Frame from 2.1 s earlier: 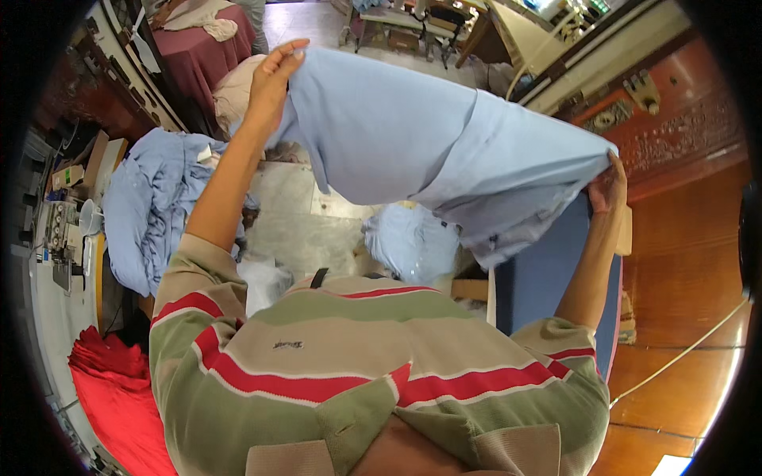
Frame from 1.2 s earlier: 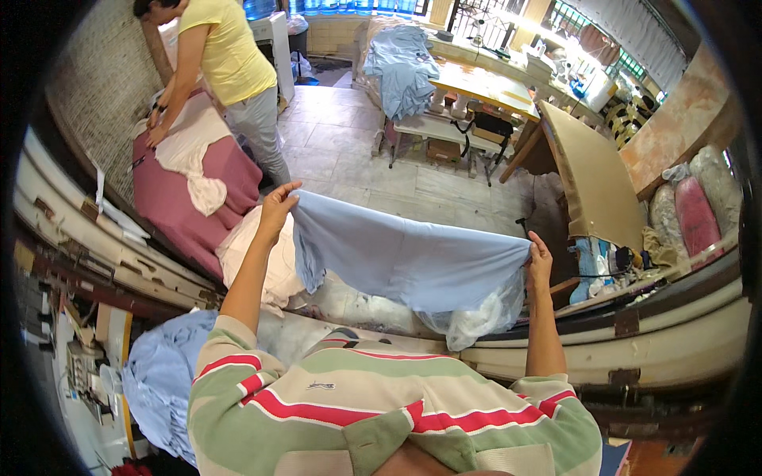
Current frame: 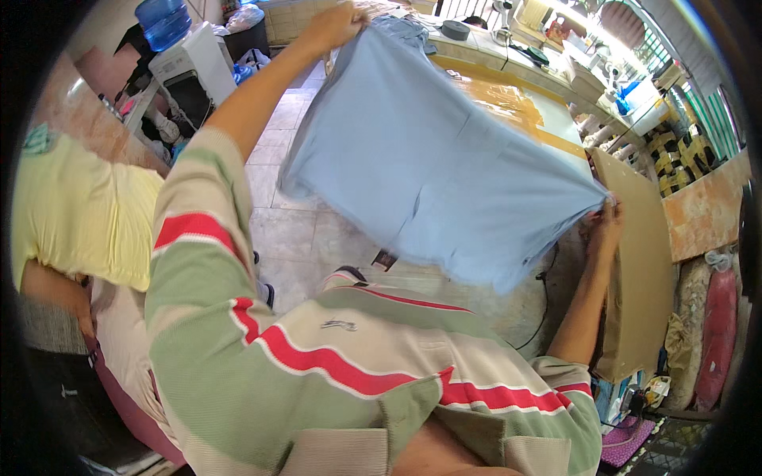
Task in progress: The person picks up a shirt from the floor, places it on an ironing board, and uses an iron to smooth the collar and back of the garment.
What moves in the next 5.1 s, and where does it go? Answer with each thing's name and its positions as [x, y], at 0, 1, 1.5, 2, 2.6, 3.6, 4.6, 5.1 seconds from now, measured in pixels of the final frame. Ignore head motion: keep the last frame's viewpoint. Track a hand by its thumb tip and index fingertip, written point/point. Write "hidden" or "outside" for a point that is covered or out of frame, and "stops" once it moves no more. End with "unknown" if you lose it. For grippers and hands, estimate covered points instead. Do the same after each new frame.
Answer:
light blue garment: [435, 173] [394, 118] stops
left hand: [361, 27]/[358, 20] [341, 99]/[344, 101] [398, 239]/[396, 241] [467, 302]/[470, 301] [449, 468]/[449, 465] outside outside unknown
right hand: [607, 197]/[605, 193] [384, 163]/[395, 155] [399, 350]/[407, 349] [351, 428]/[352, 424] outside outside outside unknown

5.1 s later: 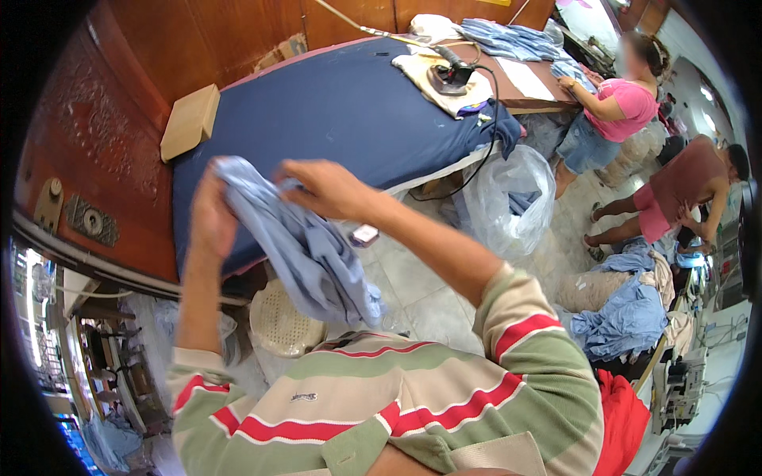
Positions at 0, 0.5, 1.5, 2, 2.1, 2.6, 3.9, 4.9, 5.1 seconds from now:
light blue buttoned shirt: [304, 248] [264, 58] [307, 140] [300, 129] [300, 130] [298, 133] [294, 120] stops
black thread snips: [381, 54] [381, 54] [375, 64] [348, 67] [323, 86] [326, 99] [311, 74] [317, 95] [315, 96]
left hand: [210, 166]/[228, 155] [220, 46]/[212, 36] [315, 171]/[301, 165] [309, 152]/[299, 142] [312, 155]/[307, 144] [312, 155]/[310, 145] [323, 130]/[319, 127] [322, 125]/[321, 116] [323, 126]/[322, 114]
right hand: [283, 197]/[279, 183] outside [386, 64]/[387, 61] [350, 74]/[352, 72] [332, 103]/[330, 100] [338, 125]/[331, 119] [318, 111]/[321, 115] [338, 115]/[341, 130] [337, 121]/[342, 131]

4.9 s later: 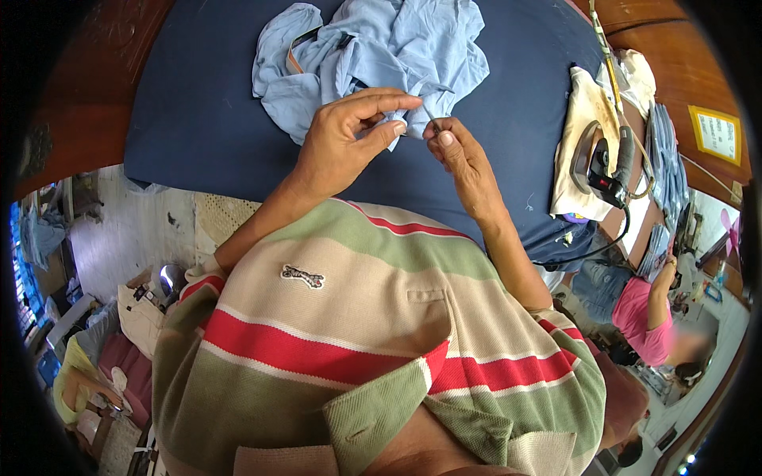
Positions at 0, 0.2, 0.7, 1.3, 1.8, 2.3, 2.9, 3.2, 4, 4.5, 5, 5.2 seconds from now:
black thread snips: [433, 127] [427, 127] [415, 136] [413, 138] [412, 137] [412, 138] [410, 140] stops
left hand: [400, 128]/[415, 103] [401, 133]/[419, 106] [399, 142]/[421, 115] [401, 144]/[423, 118] [398, 146]/[422, 121] [400, 146]/[422, 122] [397, 147]/[419, 122] stops
right hand: [442, 132]/[427, 137] [430, 138]/[425, 141] [414, 144]/[414, 147] [411, 143]/[410, 145] [410, 143]/[408, 143] [409, 142]/[409, 147] stops

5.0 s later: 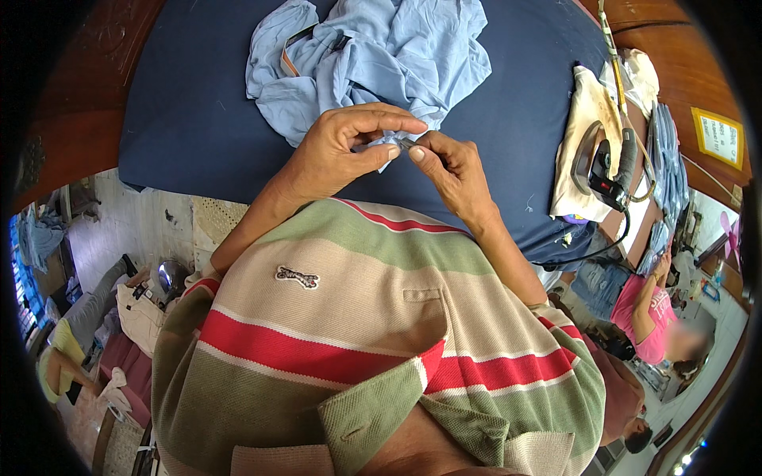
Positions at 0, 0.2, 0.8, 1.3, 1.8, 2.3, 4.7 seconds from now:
light blue buttoned shirt: [369, 59] [369, 60] [369, 60] [368, 62] [369, 62] [369, 71] [350, 36]
black thread snips: [407, 145] [405, 145] [406, 144] [406, 145] [405, 141] [495, 109] hidden
small light blue fabric strip: [386, 142] [385, 142] [385, 140] [385, 142] [384, 139] [209, 96] hidden
left hand: [393, 156]/[417, 129] [394, 156]/[417, 128] [391, 155]/[415, 124] [391, 157]/[418, 127] [391, 156]/[419, 126] [216, 131]/[215, 111] unknown
right hand: [408, 151]/[411, 158] [407, 150]/[410, 157] [407, 151]/[410, 161] [407, 151]/[411, 163] [404, 150]/[407, 159] [486, 118]/[492, 103] unknown

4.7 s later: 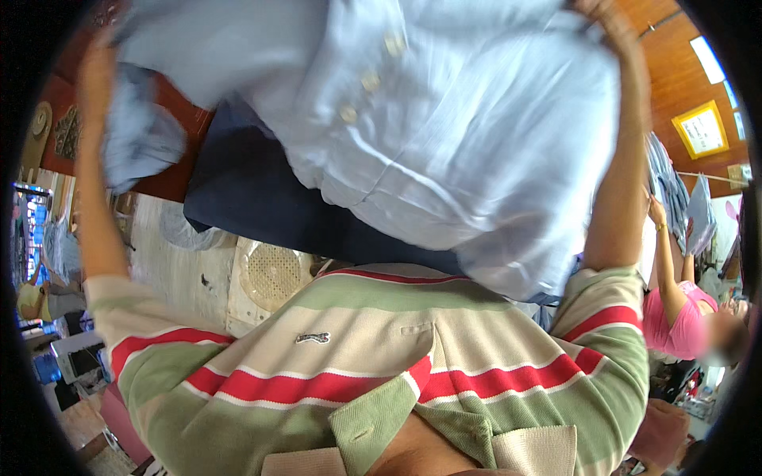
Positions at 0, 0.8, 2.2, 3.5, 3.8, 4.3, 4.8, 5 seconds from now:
light blue buttoned shirt: [405, 119] [378, 188] [315, 58] [417, 119] [421, 138] [424, 140] [420, 135] [420, 131]
steam iron: [595, 191] [595, 191] [595, 191] [595, 191] [595, 191] [607, 210] [511, 196] [452, 201]
right hand: [584, 18]/[569, 8] [429, 112]/[425, 111] [512, 67]/[514, 69] [483, 130]/[485, 128] [487, 181]/[486, 174] [616, 182]/[625, 179] [526, 191]/[521, 161] [463, 190]/[457, 168]

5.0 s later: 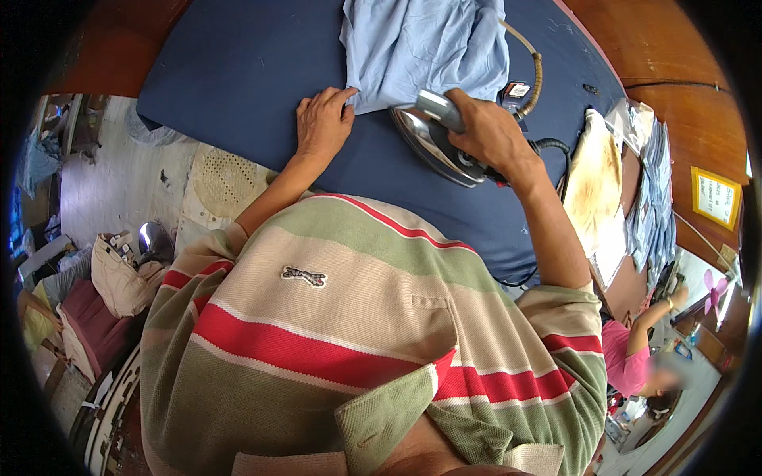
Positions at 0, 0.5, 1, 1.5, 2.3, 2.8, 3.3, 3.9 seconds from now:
light blue buttoned shirt: [423, 50] [417, 49] [416, 50] [413, 64] [411, 63] [411, 57] [421, 55] [439, 28]
steam iron: [443, 143] [410, 137] [370, 134] [454, 130] [410, 113] [443, 121] [472, 158] [608, 203]
left hand: [347, 105]/[353, 91] [341, 105]/[342, 97] [330, 87]/[336, 83] [355, 113]/[354, 109] [344, 118]/[345, 113] [343, 119]/[344, 114] [379, 95]/[391, 90] [457, 107]/[464, 108]
right hand: [456, 130]/[457, 102] [412, 118]/[433, 104] [380, 121]/[410, 113] [462, 108]/[485, 116] [412, 123]/[431, 111] [446, 121]/[470, 129] [477, 163]/[497, 156] [618, 182]/[629, 177]

